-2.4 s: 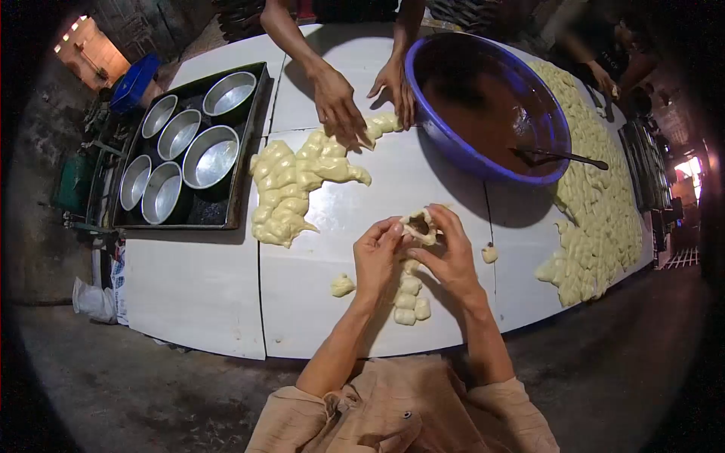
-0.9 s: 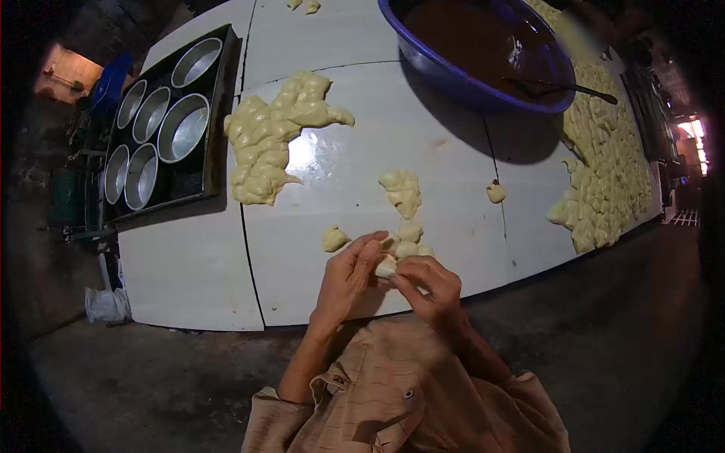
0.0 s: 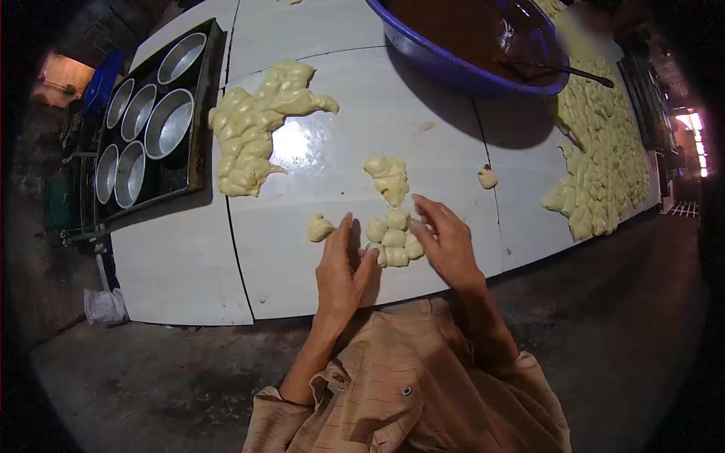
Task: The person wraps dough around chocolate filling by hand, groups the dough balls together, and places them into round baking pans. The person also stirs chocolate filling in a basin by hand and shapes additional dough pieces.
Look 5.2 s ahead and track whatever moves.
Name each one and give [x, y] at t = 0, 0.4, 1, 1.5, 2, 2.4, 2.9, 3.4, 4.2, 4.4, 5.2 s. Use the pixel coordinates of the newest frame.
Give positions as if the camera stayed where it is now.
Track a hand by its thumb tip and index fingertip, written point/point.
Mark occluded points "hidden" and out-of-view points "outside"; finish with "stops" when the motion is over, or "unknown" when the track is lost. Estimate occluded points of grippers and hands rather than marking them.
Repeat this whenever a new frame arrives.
cluster of dough balls: [394, 239] [392, 239] [391, 238] [141, 126] [170, 128] [165, 124] [173, 128] stops
left hand: [377, 251]/[349, 217] [376, 252]/[354, 219] [393, 259]/[378, 213] [153, 143]/[131, 113] [161, 133]/[151, 117] [159, 134]/[143, 118] [134, 125]/[133, 121] [83, 190]/[105, 162] [101, 244]/[124, 211] [100, 282]/[115, 233] [289, 104]/[301, 97]
right hand: [414, 222]/[417, 205] [419, 227]/[421, 205] [405, 239]/[400, 220] [148, 111]/[157, 104] [177, 115]/[173, 109] [166, 138]/[167, 104] [155, 61]/[164, 85] [105, 154]/[118, 155] [83, 210]/[98, 191] [108, 218]/[137, 195] [578, 126]/[577, 126]

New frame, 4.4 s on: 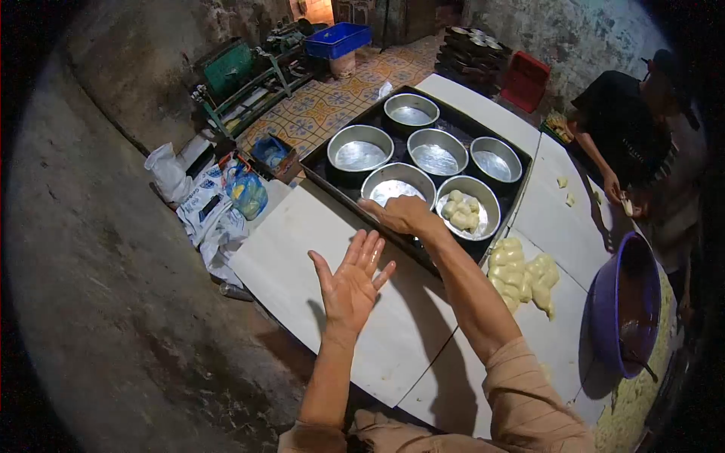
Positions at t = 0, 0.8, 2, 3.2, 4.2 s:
long dark stirring spoon: [641, 364] [641, 364] [656, 266] [656, 316] [638, 316]
left hand: [307, 252]/[363, 232] [585, 336]/[581, 328] [615, 290]/[615, 276] stops
right hand: [360, 205]/[390, 218] [628, 400]/[626, 399] [680, 245]/[668, 251] [682, 301]/[673, 303] [665, 299]/[653, 308]

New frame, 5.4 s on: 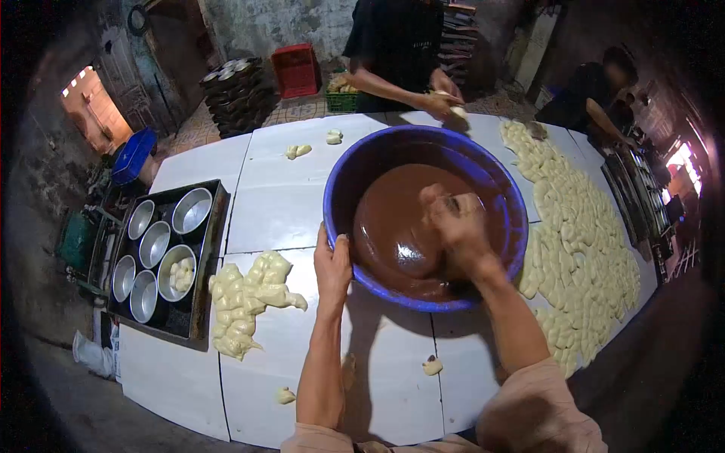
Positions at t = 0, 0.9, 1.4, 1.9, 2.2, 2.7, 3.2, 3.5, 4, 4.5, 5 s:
purple basin of chocolate: [425, 217] [419, 214] [413, 218] [411, 221] [415, 222] [415, 223] [417, 221] [417, 223] [409, 218] stops
long dark stirring spoon: [450, 215] [398, 182] [415, 167] [422, 275] [437, 221] [465, 274] [478, 229] [449, 207] [399, 267] [468, 220] [463, 190]
left hand: [341, 236]/[339, 219] [341, 243]/[337, 222] [337, 246]/[331, 230] [335, 248]/[330, 228] [337, 249]/[331, 231] [337, 250]/[329, 232] [340, 250]/[334, 230] [339, 248]/[333, 231] stops
right hand: [427, 182]/[430, 218] [380, 144]/[382, 183] [392, 130]/[393, 151] [418, 225]/[415, 245] [427, 193]/[438, 225] [518, 209]/[498, 233] [484, 198]/[475, 225] [456, 166]/[453, 196] [413, 231]/[400, 247] [509, 169]/[496, 171] [488, 141]/[478, 162]

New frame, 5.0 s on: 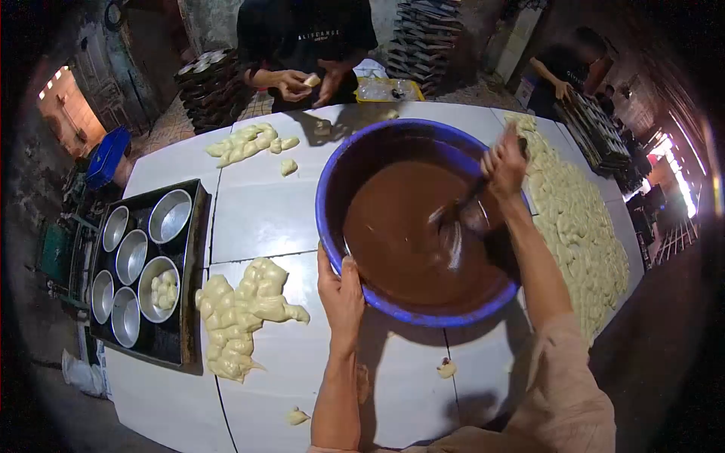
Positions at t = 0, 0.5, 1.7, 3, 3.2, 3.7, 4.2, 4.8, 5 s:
long dark stirring spoon: [477, 188] [480, 175] [461, 195] [497, 265] [499, 179] [511, 221] [529, 304] [501, 325] [501, 325]
left hand: [349, 257]/[334, 236] [352, 255]/[335, 235] [349, 257]/[336, 233] [351, 257]/[335, 234] [352, 257]/[336, 236] [350, 256]/[339, 237] [350, 255]/[337, 235] [258, 395]/[250, 376] [302, 398]/[304, 375]
right hand: [504, 137]/[493, 158] [506, 111]/[497, 130] [477, 106]/[481, 141] [549, 231]/[524, 262] [512, 150]/[518, 139] [538, 179]/[518, 209] [575, 239]/[553, 269] [441, 374]/[445, 362] [348, 400]/[372, 383]

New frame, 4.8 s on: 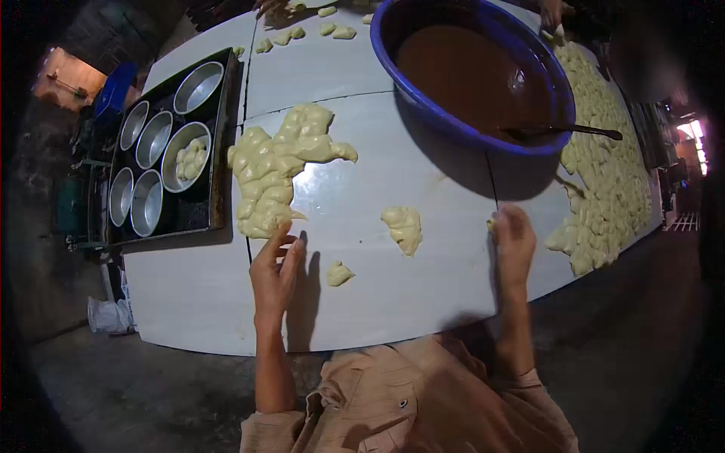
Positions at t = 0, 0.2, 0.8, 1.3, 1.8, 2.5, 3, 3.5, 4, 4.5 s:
pale dough piece: [402, 228] [402, 228] [420, 234] [401, 234] [437, 245] [426, 231] [436, 231] [457, 225] [507, 154] [525, 77]
left hand: [299, 243]/[289, 224] [351, 239]/[357, 207] [418, 242]/[411, 232] [407, 249]/[396, 196] [405, 238]/[410, 221] [425, 234]/[423, 217] [432, 237]/[432, 223] [481, 226]/[461, 183] [495, 148]/[492, 140] [461, 158]/[451, 151]
right hand: [498, 219]/[500, 207] [399, 247]/[426, 226] [428, 230]/[422, 228] [413, 230]/[402, 229] [429, 256]/[427, 252] [439, 226]/[435, 227] [449, 223]/[447, 219] [484, 206]/[473, 203] [533, 140]/[524, 135] [528, 66]/[528, 69]

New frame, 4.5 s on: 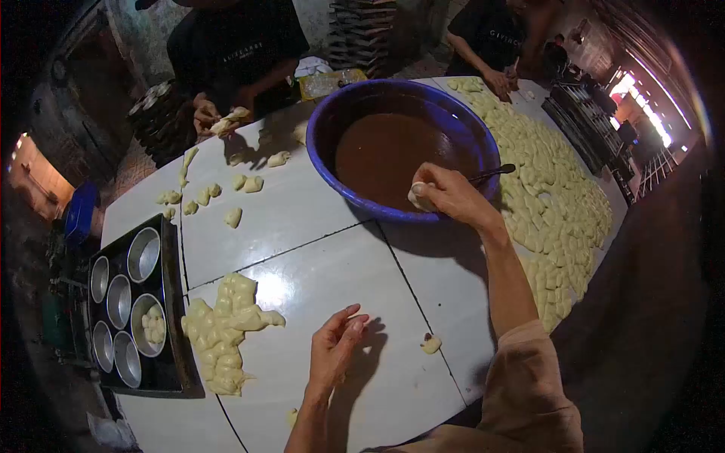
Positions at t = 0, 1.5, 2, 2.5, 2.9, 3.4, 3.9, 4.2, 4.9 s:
pale dough piece: [421, 195] [347, 354] [345, 368] [342, 366] [344, 367] [344, 382] [362, 386] [359, 390] [383, 382]
left hand: [361, 322]/[358, 307] [331, 360]/[334, 347] [332, 358]/[334, 347] [333, 359]/[335, 350] [337, 366]/[338, 358] [336, 375]/[341, 365] [360, 388]/[362, 374] [350, 381]/[357, 376] [381, 393]/[375, 375]
right hand: [418, 187]/[421, 186] [342, 370]/[343, 336] [343, 366]/[340, 356] [341, 375]/[340, 363] [345, 377]/[344, 365] [351, 395]/[343, 383] [361, 372]/[366, 370] [361, 391]/[361, 384] [425, 359]/[432, 338]

